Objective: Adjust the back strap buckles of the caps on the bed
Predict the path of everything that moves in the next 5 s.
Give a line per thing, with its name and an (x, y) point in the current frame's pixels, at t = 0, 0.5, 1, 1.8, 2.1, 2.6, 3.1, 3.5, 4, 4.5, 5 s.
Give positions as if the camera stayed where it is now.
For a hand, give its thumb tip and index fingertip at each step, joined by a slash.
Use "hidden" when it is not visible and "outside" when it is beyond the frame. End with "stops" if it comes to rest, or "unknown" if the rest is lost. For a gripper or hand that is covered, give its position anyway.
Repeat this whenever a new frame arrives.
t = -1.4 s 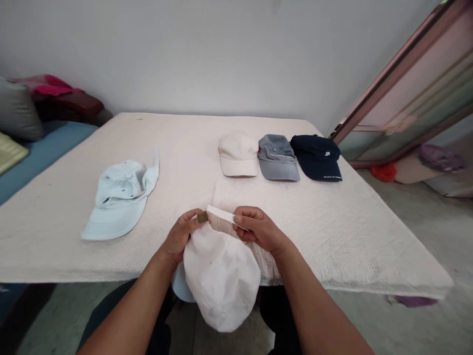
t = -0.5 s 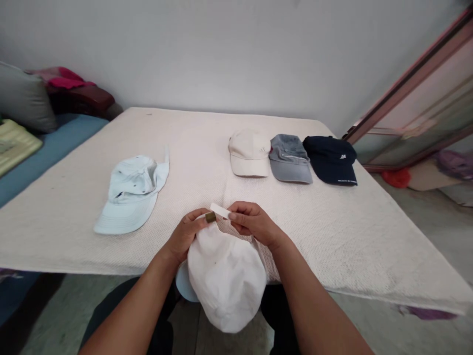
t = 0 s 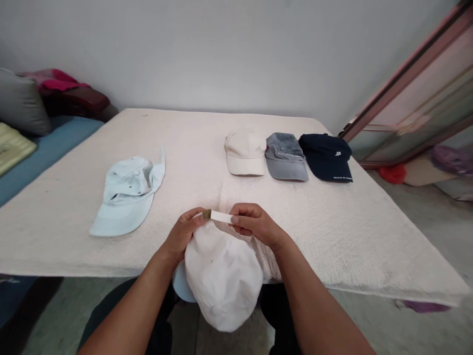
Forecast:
left hand: (209, 219)/(207, 217) (207, 218)/(207, 216) (211, 220)/(210, 220) (212, 224)/(212, 221) (216, 227)/(216, 223) (217, 225)/(215, 224) (219, 224)/(217, 226) (219, 229)/(221, 226) (217, 222)/(211, 218) (210, 221)/(209, 225) (208, 221)/(211, 227)
right hand: (232, 219)/(234, 225) (232, 219)/(234, 225) (232, 219)/(233, 224) (232, 222)/(232, 228) (230, 222)/(230, 227) (229, 220)/(231, 226) (223, 219)/(226, 225) (223, 216)/(216, 217) (223, 217)/(219, 215) (227, 209)/(220, 214) (229, 224)/(233, 226)

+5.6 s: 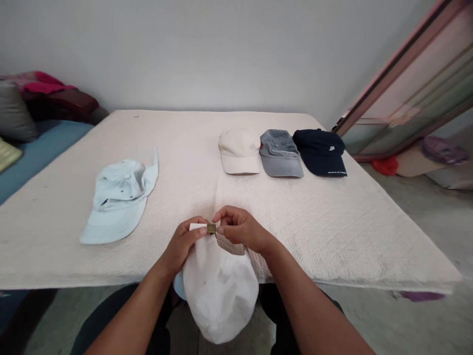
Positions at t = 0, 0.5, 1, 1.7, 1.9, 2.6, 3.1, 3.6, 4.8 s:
right hand: (218, 230)/(215, 224) (214, 232)/(213, 223) (212, 234)/(213, 229) (217, 234)/(215, 226) (221, 229)/(219, 224) (213, 237)/(223, 239) (212, 238)/(221, 240) (210, 239)/(225, 242) (214, 231)/(221, 238)

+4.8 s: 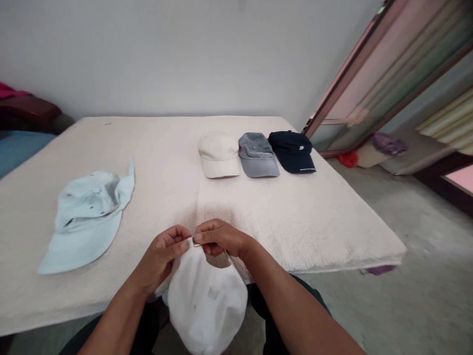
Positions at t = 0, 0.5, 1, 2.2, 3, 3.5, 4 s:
white cap with CK logo: (206, 302) (187, 257) (223, 224) (329, 204) stops
pale blue denim cap: (86, 219) (86, 219) (86, 219) (86, 219) (72, 223) (90, 220) (103, 218)
left hand: (191, 244)/(190, 237) (153, 220)/(164, 214) unknown
right hand: (193, 240)/(201, 246) (219, 214)/(220, 227) (281, 227)/(269, 221) (333, 207)/(328, 202) (186, 229)/(181, 233) (184, 233)/(180, 237) (183, 232)/(179, 237)

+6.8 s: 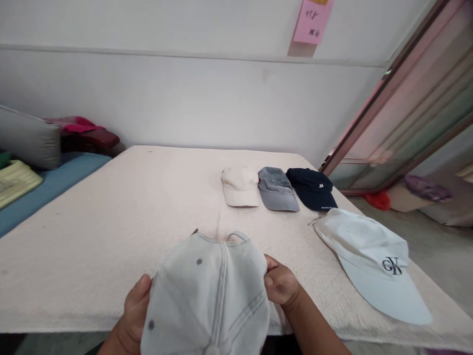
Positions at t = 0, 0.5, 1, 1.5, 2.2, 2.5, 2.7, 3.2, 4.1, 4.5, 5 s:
pale blue denim cap: (208, 299) (217, 321) (214, 326) (212, 335) (210, 338) (211, 338) (211, 338) (212, 341) (211, 343) (212, 345) (212, 338)
right hand: (265, 281)/(255, 274) (254, 271)/(246, 277) (252, 233)/(245, 236) (232, 258)/(228, 268) (229, 272)/(227, 276) (227, 274)/(226, 279) (225, 271)/(228, 281) (223, 276)/(227, 286) (221, 283)/(226, 290) (220, 284)/(225, 291) (221, 287)/(222, 294)

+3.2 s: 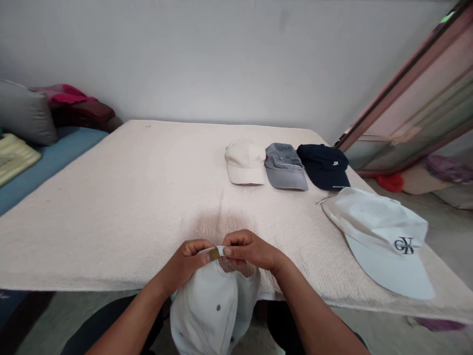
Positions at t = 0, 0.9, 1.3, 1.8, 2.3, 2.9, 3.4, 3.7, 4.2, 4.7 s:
left hand: (214, 253)/(216, 259) (215, 255)/(215, 264) (217, 256)/(214, 268) (218, 254)/(213, 268) (218, 254)/(222, 259) (208, 251)/(209, 251) (215, 259)/(211, 259) (214, 260)/(211, 258) (204, 254)/(204, 251) (207, 252)/(207, 249)
right hand: (225, 251)/(230, 259) (223, 257)/(228, 264) (222, 257)/(227, 264) (223, 260)/(224, 267) (224, 254)/(215, 248) (224, 252)/(226, 256) (222, 253)/(225, 258) (220, 254)/(224, 261) (224, 254)/(224, 262) (227, 244)/(229, 254)

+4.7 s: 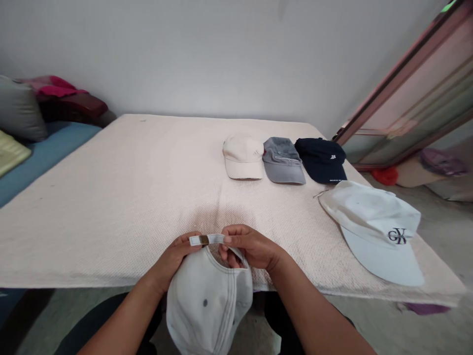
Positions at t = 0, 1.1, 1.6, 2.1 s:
pale blue denim cap: (208, 302) (208, 304) (206, 303) (197, 272)
left hand: (205, 246)/(205, 244) (212, 261)/(211, 257) (206, 248)/(206, 250) (175, 210)/(178, 211)
right hand: (225, 238)/(227, 248) (211, 252)/(220, 256) (211, 244)/(217, 250) (230, 236)/(228, 242)

